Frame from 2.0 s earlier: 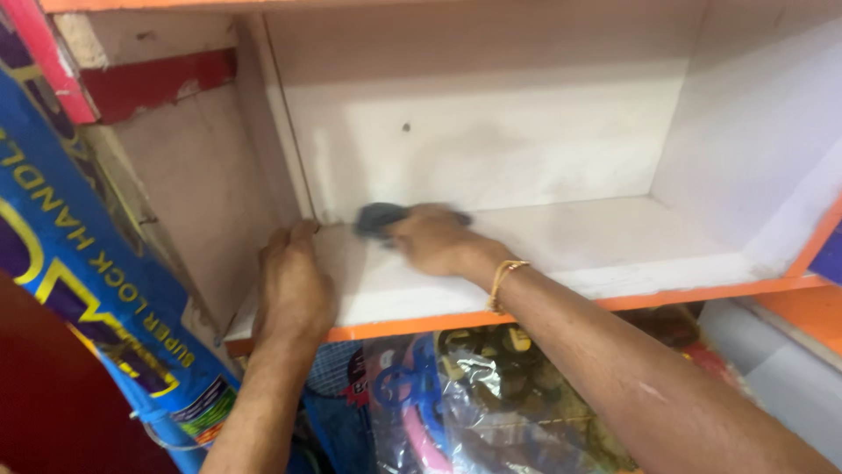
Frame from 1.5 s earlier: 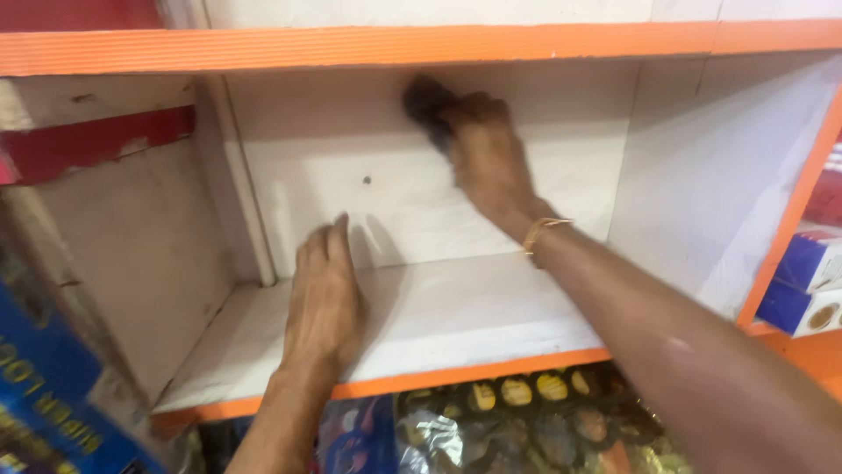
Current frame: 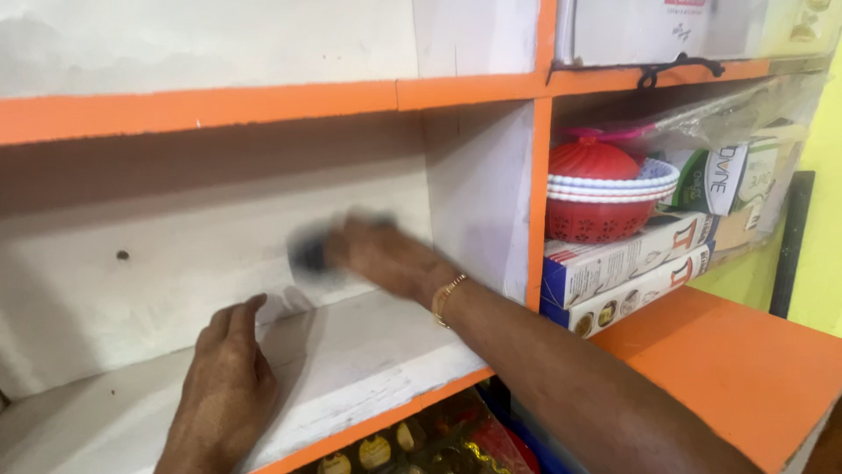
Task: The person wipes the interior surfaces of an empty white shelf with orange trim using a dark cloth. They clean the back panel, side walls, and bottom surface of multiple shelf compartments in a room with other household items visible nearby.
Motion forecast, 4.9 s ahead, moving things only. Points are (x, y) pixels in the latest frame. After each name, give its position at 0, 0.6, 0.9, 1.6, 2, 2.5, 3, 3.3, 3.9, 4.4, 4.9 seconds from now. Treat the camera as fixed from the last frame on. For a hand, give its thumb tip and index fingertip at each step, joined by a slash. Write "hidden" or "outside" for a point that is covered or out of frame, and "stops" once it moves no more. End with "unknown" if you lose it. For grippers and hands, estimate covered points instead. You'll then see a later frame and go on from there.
dark grey cloth: (322, 250) (402, 174) (394, 169) (229, 313) (216, 313) (371, 122) (322, 130) (287, 136) (194, 301) (334, 323) (604, 140)
left hand: (248, 350)/(261, 290) (254, 358)/(257, 303) (258, 360)/(260, 301) (282, 345)/(269, 305) (257, 333)/(221, 315) (375, 172)/(381, 127) (307, 201)/(296, 170) (327, 198)/(323, 144) (170, 315)/(176, 277) (341, 353)/(353, 331) (570, 162)/(592, 104)
right hand: (349, 233)/(326, 231) (412, 189)/(415, 174) (391, 197)/(395, 163) (302, 347)/(290, 310) (393, 283)/(375, 263) (399, 225)/(395, 172) (390, 245)/(368, 189) (389, 257)/(333, 201) (327, 290)/(317, 234) (326, 357)/(322, 299) (604, 200)/(605, 184)

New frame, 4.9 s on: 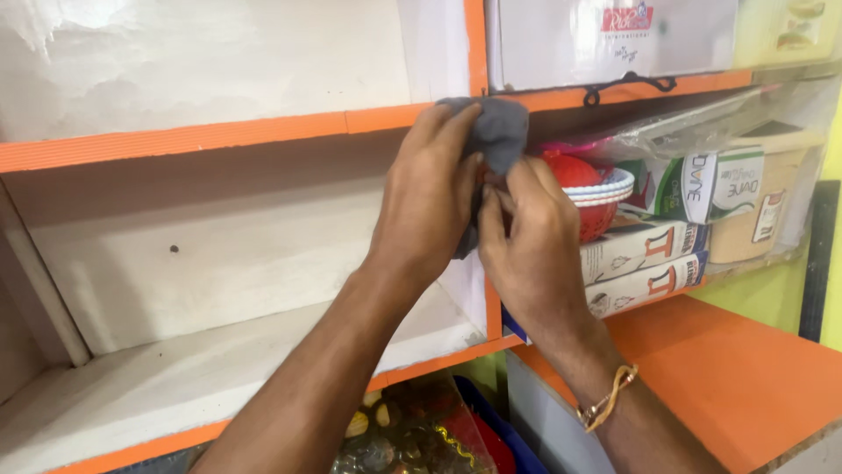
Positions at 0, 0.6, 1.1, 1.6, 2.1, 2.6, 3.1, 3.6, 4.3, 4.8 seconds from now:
dark grey cloth: (487, 147) (440, 257) (462, 309) (435, 356) (313, 362) (162, 377) outside outside (143, 117) (205, 44)
left hand: (464, 166)/(474, 121) (434, 251)/(437, 243) (455, 356)/(448, 306) (396, 354)/(418, 332) (223, 365)/(259, 344) outside/(2, 338) outside outside (131, 222)/(127, 115) (194, 181)/(162, 79)
right hand: (491, 195)/(491, 182) (472, 322)/(499, 278) (479, 319)/(458, 326) (467, 385)/(442, 353) (347, 405)/(335, 361) (15, 443)/(3, 429) outside outside (196, 172)/(161, 116) (222, 95)/(215, 65)

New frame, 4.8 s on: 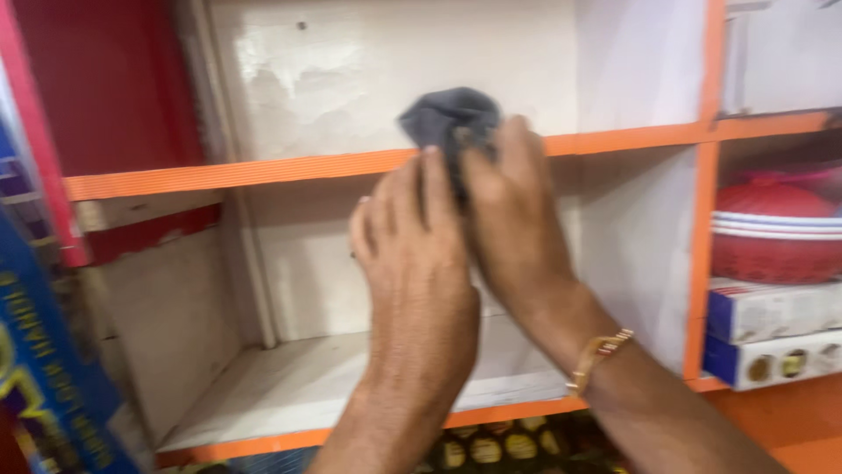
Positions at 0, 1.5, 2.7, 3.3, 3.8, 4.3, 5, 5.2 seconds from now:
dark grey cloth: (451, 132) (440, 240) (447, 137) outside outside outside outside outside
left hand: (425, 249)/(424, 164) (429, 279)/(423, 234) (374, 162)/(392, 136) outside outside outside outside outside
right hand: (456, 173)/(456, 149) (481, 190)/(467, 200) (475, 89)/(476, 97) outside outside outside outside outside

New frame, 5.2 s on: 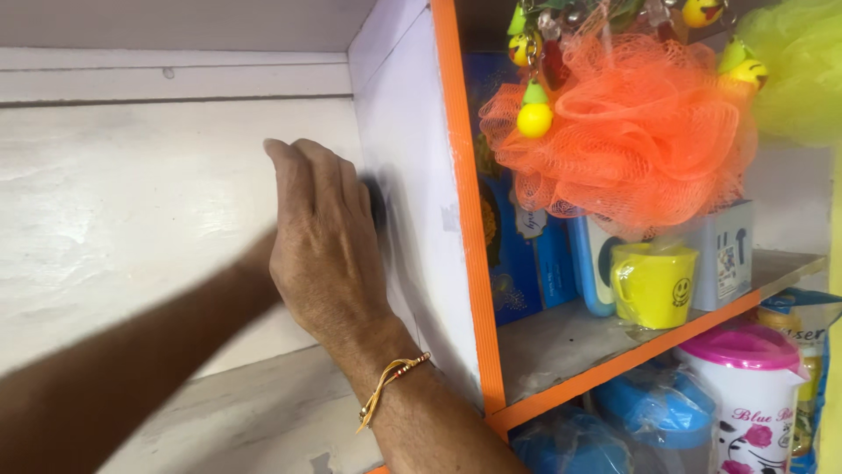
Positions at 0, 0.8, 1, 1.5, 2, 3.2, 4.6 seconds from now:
dark grey cloth: (372, 207) (2, 271) outside outside outside (39, 394) (312, 88)
left hand: (354, 236)/(355, 216) (14, 283)/(9, 232) outside outside outside outside (293, 152)/(305, 124)
right hand: (302, 205)/(275, 149) outside (2, 317)/outside outside outside (72, 402)/(81, 390) (266, 198)/(228, 116)

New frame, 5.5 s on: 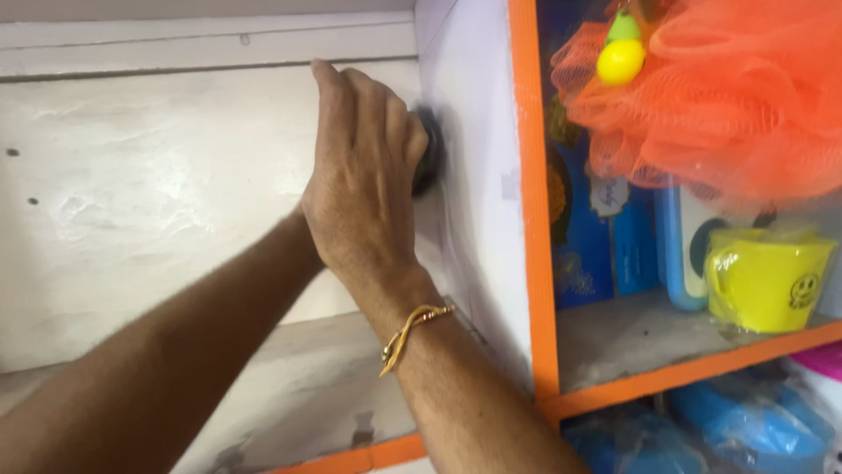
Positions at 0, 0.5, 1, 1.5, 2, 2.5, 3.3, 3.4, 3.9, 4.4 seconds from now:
dark grey cloth: (426, 151) (296, 294) (413, 186) (467, 77) (449, 138) (455, 177) (384, 294) (337, 293) (320, 312) (419, 335)
left hand: (381, 144)/(363, 124) (296, 202)/(324, 186) (309, 227)/(342, 176) (346, 259)/(361, 252) (333, 252)/(340, 249) (319, 250)/(332, 255) (359, 312)/(368, 297) (321, 279)/(332, 259) (316, 269)/(339, 240) (307, 305)/(314, 266)
right hand: (348, 127)/(328, 67) (257, 193)/(271, 183) (404, 170)/(391, 126) (473, 98)/(450, 43) (444, 145)/(418, 97) (454, 187)/(420, 159) (400, 263)/(387, 256) (403, 240)/(386, 233) (345, 249)/(331, 194) (387, 359)/(374, 340)

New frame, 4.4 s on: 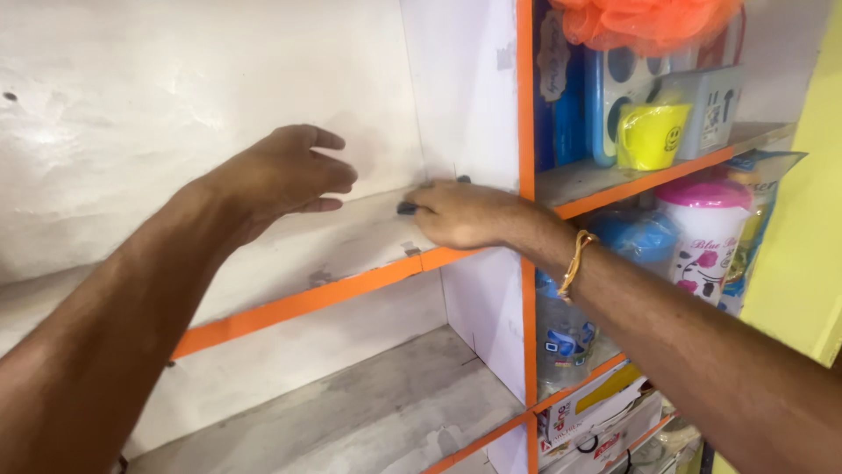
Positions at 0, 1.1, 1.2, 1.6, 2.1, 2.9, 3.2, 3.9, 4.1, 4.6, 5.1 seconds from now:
dark grey cloth: (428, 200) (389, 180) (403, 174) (357, 202) (287, 248) (226, 274) (197, 349) (222, 250) (225, 237) (247, 234) (10, 308)
left hand: (350, 174)/(336, 152) (251, 214)/(276, 216) (251, 219)/(277, 222) (244, 226)/(283, 215) (183, 193)/(200, 145) (290, 262)/(294, 236) (309, 259)/(308, 228) (305, 241)/(303, 221) (282, 224)/(280, 220) (272, 236)/(275, 234) outside
right hand: (408, 218)/(388, 213) (384, 208)/(405, 225) (387, 198)/(410, 214) (342, 191)/(361, 185) (244, 225)/(265, 253) (301, 193)/(295, 186) (296, 197)/(292, 190) (323, 206)/(309, 193) (327, 192)/(312, 172) (305, 181)/(307, 182) (23, 257)/(52, 245)

